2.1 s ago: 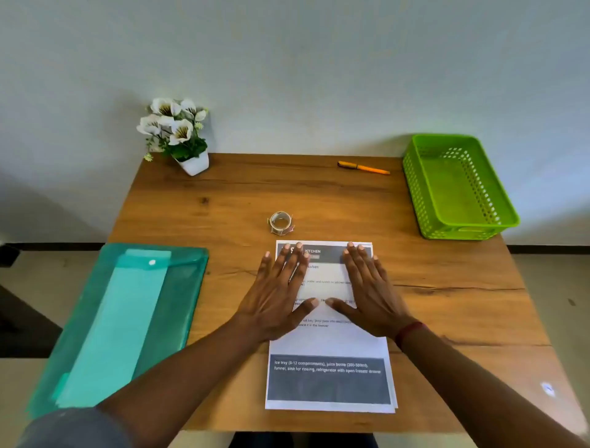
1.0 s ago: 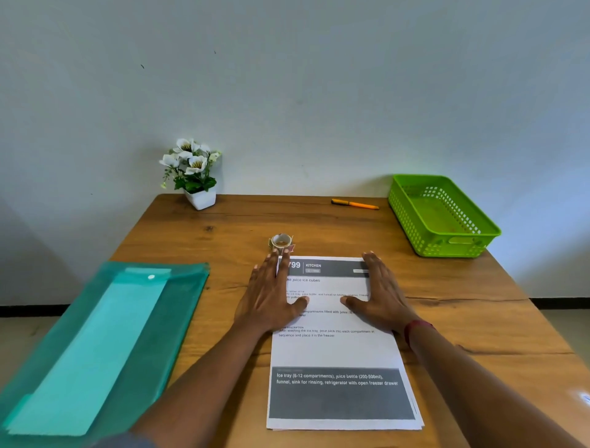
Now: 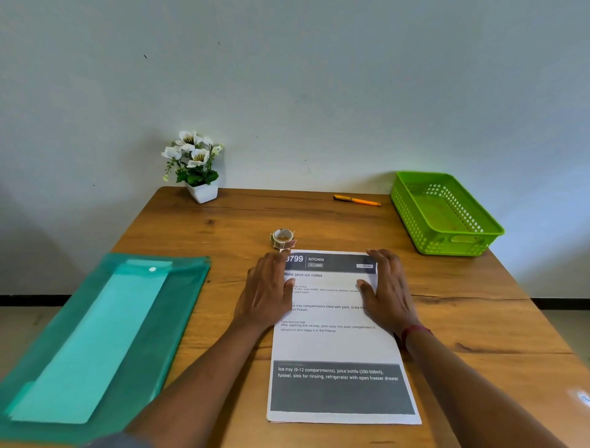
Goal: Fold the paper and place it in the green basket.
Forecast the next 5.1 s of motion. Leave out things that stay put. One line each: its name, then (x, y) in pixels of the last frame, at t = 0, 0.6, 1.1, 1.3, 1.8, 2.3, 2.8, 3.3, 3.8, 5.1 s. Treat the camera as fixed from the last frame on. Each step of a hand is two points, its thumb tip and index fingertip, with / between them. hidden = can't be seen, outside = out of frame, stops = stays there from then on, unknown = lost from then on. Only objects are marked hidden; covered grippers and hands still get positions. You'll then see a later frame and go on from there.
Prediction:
printed paper sheet (Kitchen): (336, 333) (335, 335) (334, 342) (335, 347) (336, 342) (328, 339) (327, 340) (336, 337) (342, 339) (341, 341)
left hand: (292, 282)/(289, 253) (284, 281)/(286, 259) (282, 282)/(288, 274) (282, 289)/(292, 280) (295, 304)/(300, 283) (312, 309)/(304, 283) (314, 306)/(303, 274) (314, 304)/(299, 272) (319, 307)/(305, 268) (301, 330)/(309, 323)
right hand: (363, 284)/(370, 253) (378, 286)/(374, 250) (366, 278)/(365, 271) (370, 284)/(364, 281) (363, 308)/(355, 285) (335, 312)/(345, 279) (330, 311)/(339, 278) (347, 307)/(355, 280) (347, 311)/(352, 274) (372, 331)/(363, 312)

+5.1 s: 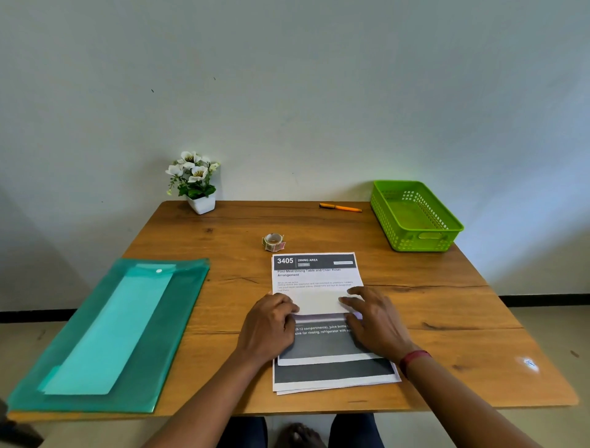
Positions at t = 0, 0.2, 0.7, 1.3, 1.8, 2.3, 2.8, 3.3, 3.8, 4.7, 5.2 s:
left hand: (289, 316)/(296, 310) (290, 320)/(294, 312) (308, 325)/(300, 303) (316, 324)/(305, 291) (307, 320)/(289, 286) (304, 318)/(287, 287) (291, 319)/(278, 285) (275, 306)/(276, 292) (272, 310)/(276, 307) (299, 340)/(297, 305) (311, 339)/(310, 305)
right hand: (350, 315)/(343, 300) (346, 319)/(342, 300) (333, 324)/(338, 298) (321, 326)/(325, 293) (340, 316)/(342, 291) (340, 321)/(345, 291) (340, 324)/(349, 291) (353, 315)/(353, 286) (360, 308)/(353, 298) (329, 342)/(333, 306) (311, 343)/(315, 305)

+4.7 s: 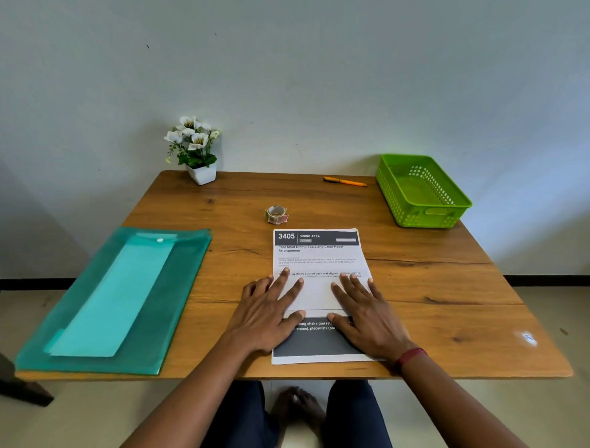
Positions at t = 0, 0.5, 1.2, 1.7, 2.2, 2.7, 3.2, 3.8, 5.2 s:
white envelope with yellow flap strip: (117, 293) (117, 293) (117, 293) (117, 293) (117, 293) (117, 293) (117, 293) (117, 293) (126, 284)
left hand: (302, 311)/(299, 277) (313, 309)/(314, 277) (314, 306)/(293, 268) (314, 304)/(292, 267) (272, 283)/(260, 248) (143, 266)/(130, 240) (124, 272)/(100, 256) (128, 275)/(109, 263) (133, 271)/(95, 257)
right hand: (332, 313)/(336, 279) (314, 313)/(319, 277) (325, 303)/(339, 271) (329, 299)/(343, 269) (319, 295)/(319, 276) (201, 264)/(197, 252) (163, 248)/(168, 234) (166, 243)/(171, 245) (165, 239)/(160, 237)

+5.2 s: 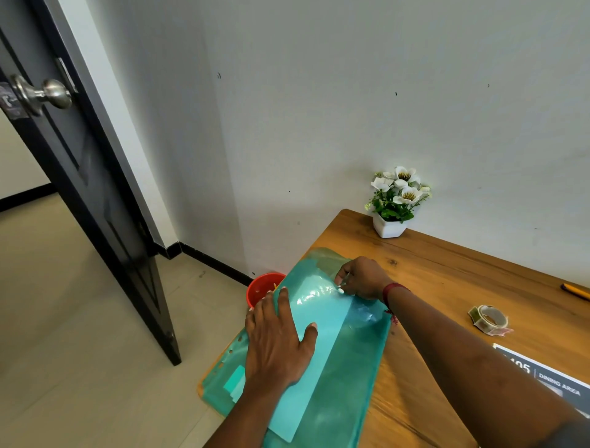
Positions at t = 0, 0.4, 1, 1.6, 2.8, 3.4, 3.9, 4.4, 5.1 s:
white envelope with yellow flap strip: (317, 351) (319, 352) (322, 330) (334, 320) (366, 282) (429, 245) outside outside outside
translucent teal plastic folder: (309, 356) (309, 356) (310, 354) (313, 355) (314, 363) (312, 349) (314, 358) (303, 345) (303, 345)
left hand: (312, 323)/(283, 290) (312, 323)/(283, 288) (310, 317)/(286, 288) (313, 316)/(295, 287) (309, 319)/(299, 296) (314, 317)/(304, 291) (394, 297)/(378, 263) (536, 352)/(558, 371) (545, 400)/(560, 384)
right hand: (341, 291)/(337, 287) (343, 288)/(340, 287) (345, 273)/(351, 270) (366, 259)/(364, 261) (404, 226)/(399, 223) (444, 195)/(438, 179) (569, 211)/(565, 197) outside outside

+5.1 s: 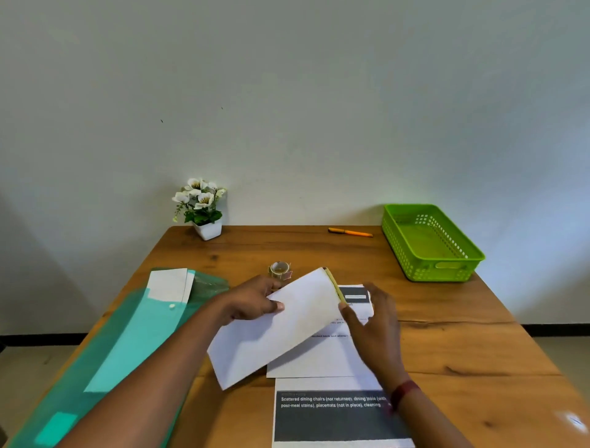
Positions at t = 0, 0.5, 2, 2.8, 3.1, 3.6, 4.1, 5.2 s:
printed paper sheet (Kitchen): (323, 358) (323, 358) (323, 358) (324, 345) (326, 345) (356, 317) (354, 329) (348, 326)
white envelope with yellow flap strip: (277, 325) (266, 332) (261, 318) (245, 323) (241, 325) (231, 323) (241, 323) (246, 331)
left hand: (284, 307)/(296, 293) (271, 314)/(280, 287) (253, 347)/(253, 289) (229, 358)/(231, 296) (225, 359)/(229, 297) (214, 355)/(221, 293) (228, 351)/(235, 290) (233, 364)/(237, 301)
right hand: (343, 307)/(362, 285) (330, 327)/(326, 315) (341, 310)/(339, 314) (323, 354)/(327, 323) (324, 356)/(328, 325) (371, 311)/(372, 311) (361, 316)/(359, 318) (399, 335)/(397, 332)

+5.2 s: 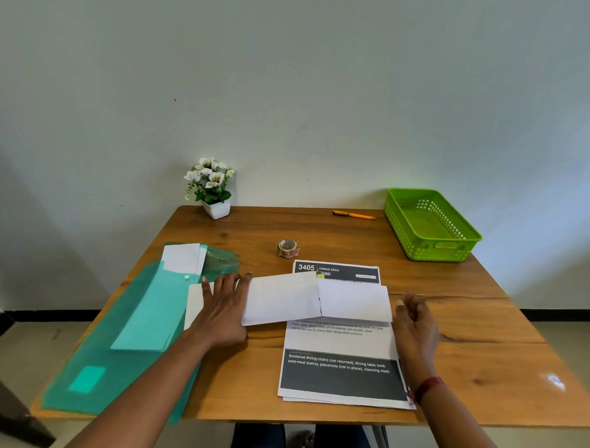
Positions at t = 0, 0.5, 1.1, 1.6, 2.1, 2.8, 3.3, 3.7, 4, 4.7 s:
white envelope with yellow flap strip: (258, 300) (270, 300) (303, 301) (309, 305) (309, 308) (332, 303) (335, 300) (324, 283) (328, 280) (326, 314)
left hand: (246, 329)/(249, 272) (260, 331)/(265, 273) (300, 335)/(294, 274) (321, 336)/(297, 278) (322, 282)/(314, 264) (333, 225)/(329, 240) (321, 226)/(321, 234) (290, 223)/(295, 228) (284, 256)/(281, 251) (259, 299)/(273, 294)
right hand: (400, 305)/(398, 302) (380, 306)/(377, 297) (365, 299)/(350, 300) (360, 286)/(376, 267) (354, 262)/(350, 248) (340, 230)/(345, 224) (357, 220)/(353, 213) (336, 287)/(339, 270) (355, 289)/(354, 282) (336, 336)/(336, 316)

